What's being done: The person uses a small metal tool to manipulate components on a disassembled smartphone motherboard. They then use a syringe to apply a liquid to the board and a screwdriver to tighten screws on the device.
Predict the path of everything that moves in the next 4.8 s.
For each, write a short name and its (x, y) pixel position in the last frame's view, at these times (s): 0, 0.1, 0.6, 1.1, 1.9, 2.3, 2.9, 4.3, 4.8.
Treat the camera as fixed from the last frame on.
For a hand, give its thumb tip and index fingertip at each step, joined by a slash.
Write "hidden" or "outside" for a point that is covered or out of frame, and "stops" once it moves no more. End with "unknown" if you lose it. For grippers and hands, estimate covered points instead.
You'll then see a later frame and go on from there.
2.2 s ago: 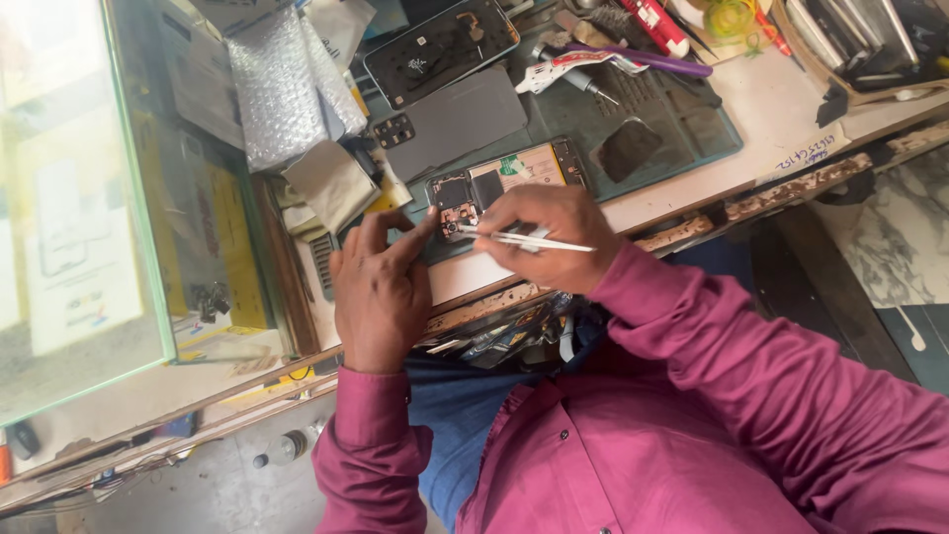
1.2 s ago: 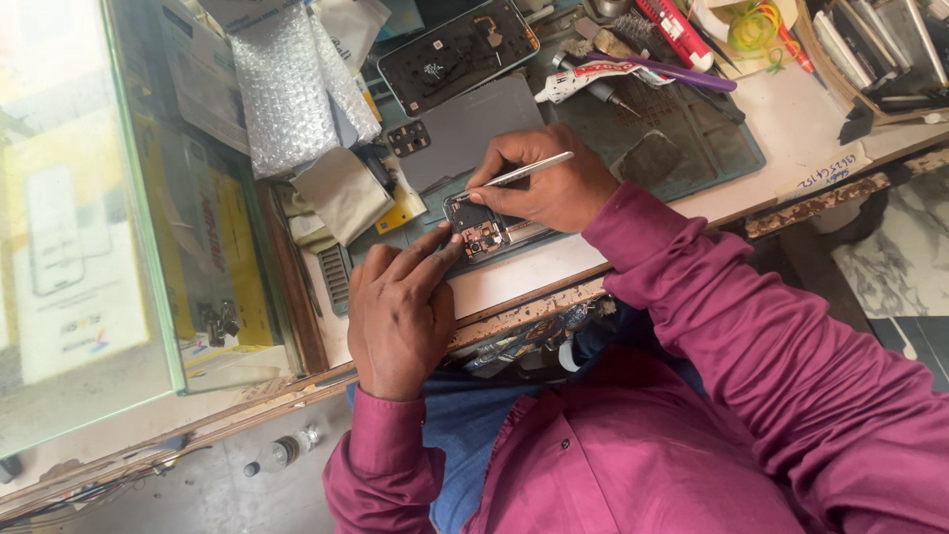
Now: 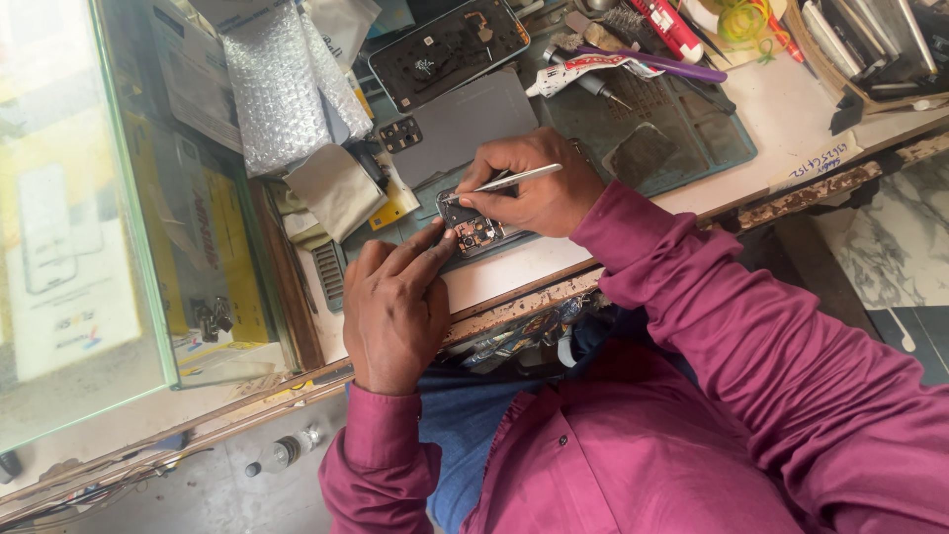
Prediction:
silver metal tweezers: (507, 181) (510, 176) (526, 182) (538, 185) (564, 182) (563, 185) (565, 198) (554, 216) (564, 225)
left hand: (432, 280)/(451, 235) (433, 279)/(451, 234) (452, 277)/(471, 234) (465, 283)/(486, 239) (491, 276)/(514, 232) (492, 279)/(513, 236) (492, 291)/(512, 250) (489, 287)/(508, 249) (498, 293)/(517, 255)
right hand: (462, 198)/(481, 189) (463, 196)/(480, 187) (480, 196)/(500, 189) (493, 203)/(514, 194) (523, 194)/(537, 183) (521, 196)/(539, 186) (522, 211)/(538, 201) (517, 219)/(528, 207) (532, 221)/(535, 207)

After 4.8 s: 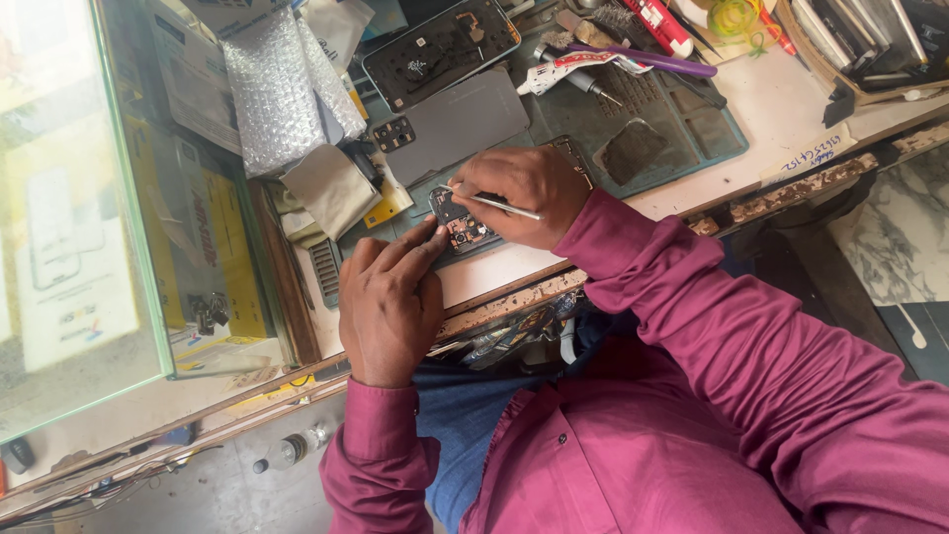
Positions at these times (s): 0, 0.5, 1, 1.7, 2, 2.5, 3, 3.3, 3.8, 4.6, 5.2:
silver metal tweezers: (492, 203) (495, 197) (515, 183) (520, 181) (512, 189) (513, 191) (515, 185) (523, 174) (526, 171) (539, 168) (532, 175)
left hand: (425, 274)/(442, 235) (424, 279)/(442, 237) (441, 268)/(460, 227) (449, 261)/(466, 222) (447, 260)/(465, 218) (448, 267)/(467, 224) (452, 265)/(467, 222) (452, 262)/(470, 220) (457, 261)/(475, 219) (470, 259)/(486, 215) (466, 254)/(482, 215)
right hand: (459, 200)/(461, 185) (455, 207)/(470, 195) (469, 198)/(490, 185) (476, 191)/(494, 180) (474, 192)/(487, 181) (476, 197)/(490, 186) (475, 193)/(495, 182) (480, 186)/(498, 175) (483, 185)/(502, 173) (495, 186)/(514, 172) (491, 186)/(509, 173)

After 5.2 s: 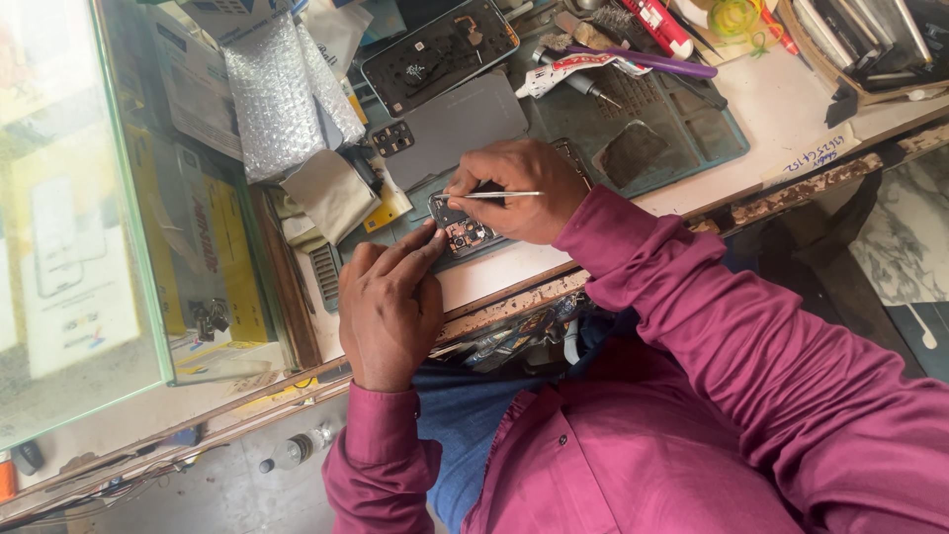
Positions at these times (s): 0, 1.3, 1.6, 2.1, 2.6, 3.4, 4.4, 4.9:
silver metal tweezers: (491, 194) (489, 197) (487, 190) (500, 221) (507, 341) (556, 310) (553, 307) (541, 307)
left hand: (423, 274)/(439, 235) (424, 274)/(439, 236) (421, 272)/(436, 232) (424, 279)/(405, 232) (435, 351)/(425, 340) (435, 289)/(424, 291) (463, 301)/(471, 263) (461, 292)/(469, 262)
right hand: (450, 205)/(468, 193) (451, 205)/(466, 192) (448, 197)/(462, 185) (451, 232)/(468, 218) (456, 359)/(467, 337) (512, 310)/(524, 292) (517, 309)/(526, 296) (503, 304)/(515, 294)

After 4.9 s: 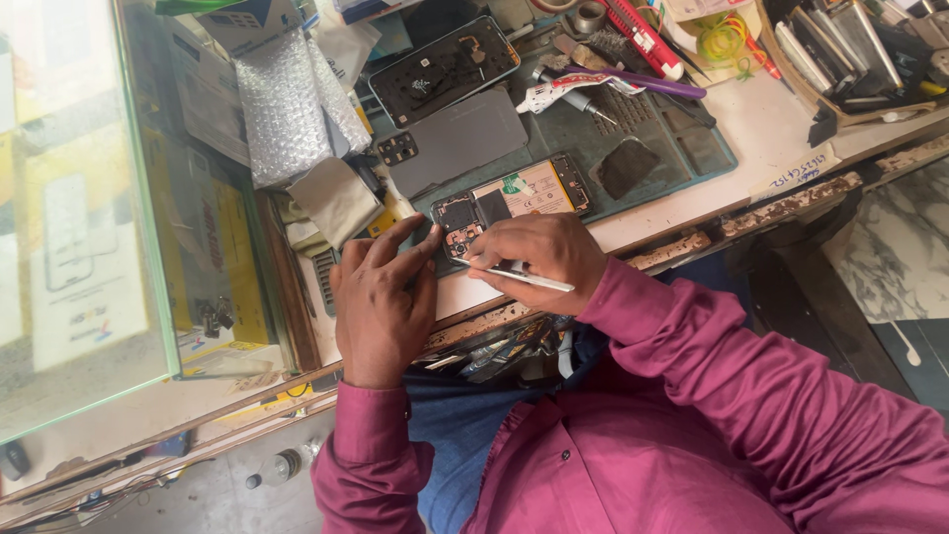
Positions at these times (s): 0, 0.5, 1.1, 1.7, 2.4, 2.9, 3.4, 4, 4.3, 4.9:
silver metal tweezers: (516, 276) (518, 270) (529, 273) (561, 260) (636, 221) (760, 116) (750, 117) stops
gray precision screwdriver: (577, 99) (577, 99) (577, 99) (577, 99) (577, 99) (577, 99) (577, 99) (669, 110) (667, 95) (678, 50)
white and red glue tube: (572, 83) (572, 83) (572, 83) (572, 83) (572, 83) (572, 83) (572, 83) (631, 99) (645, 90) (653, 69)
left hand: (429, 264)/(438, 231) (432, 279)/(442, 244) (475, 289)/(485, 252) (508, 278)/(509, 252) (527, 289)/(515, 267) (511, 280)/(505, 276) (529, 272)/(522, 267) (506, 231)/(500, 229) (511, 234)/(507, 231) (499, 221)/(493, 218)
right hand: (476, 277)/(489, 266) (481, 287)/(495, 273) (523, 297)/(535, 281) (573, 273)/(586, 255) (679, 226)/(673, 211) (811, 141)/(840, 138) (682, 143)/(693, 123) (669, 129)/(664, 94) (670, 101)/(676, 91) (694, 21)/(717, 30)

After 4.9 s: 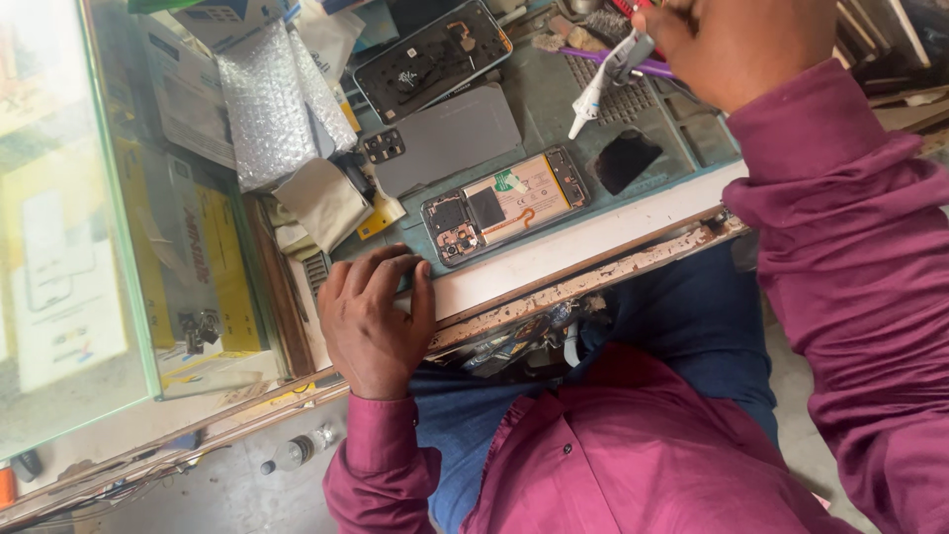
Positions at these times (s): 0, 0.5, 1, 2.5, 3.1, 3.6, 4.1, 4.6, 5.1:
gray precision screwdriver: (635, 52) (647, 54) (647, 105) (614, 118) (611, 126) (603, 119) (583, 115) (596, 141) (609, 146)
white and red glue tube: (608, 74) (586, 53) stops
left hand: (422, 265)/(415, 262) (427, 262)/(422, 259) (435, 257)/(429, 254) (440, 248)/(435, 247) (439, 264)/(434, 263) (435, 263)/(428, 260) (427, 267)/(419, 264) (436, 281)/(429, 278) (441, 297)/(434, 295)
right hand: (651, 16)/(681, 26) (679, 36)/(675, 46) (632, 93)/(634, 76) (600, 144)/(616, 92) (601, 149)/(615, 78) (578, 142)/(597, 79) (571, 130)/(565, 74) (599, 151)/(589, 97) (632, 157)/(604, 106)

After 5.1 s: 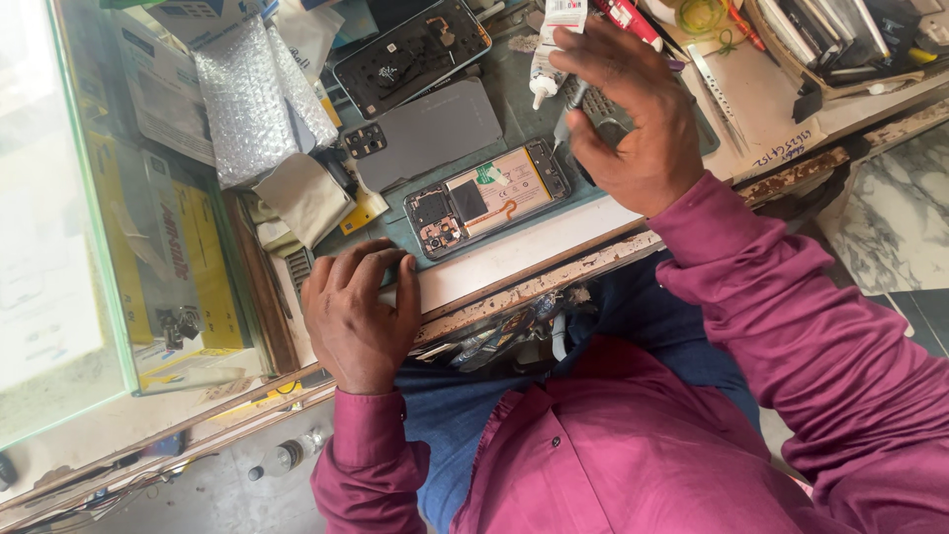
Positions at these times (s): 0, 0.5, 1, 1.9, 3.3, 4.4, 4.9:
gray precision screwdriver: (569, 110) (560, 119) (567, 111) (586, 96) (587, 120) (601, 124) (572, 137)
left hand: (406, 258)/(399, 256) (402, 266)/(394, 263) (407, 255)/(400, 253) (428, 244)/(420, 241) (430, 254)/(420, 253) (439, 264)/(430, 262) (427, 283)/(420, 282)
right hand: (586, 113)/(555, 59) (586, 128)/(544, 71) (543, 131)/(563, 56) (556, 129)/(590, 42) (599, 131)/(582, 61) (594, 131)/(604, 63) (569, 154)/(565, 97)

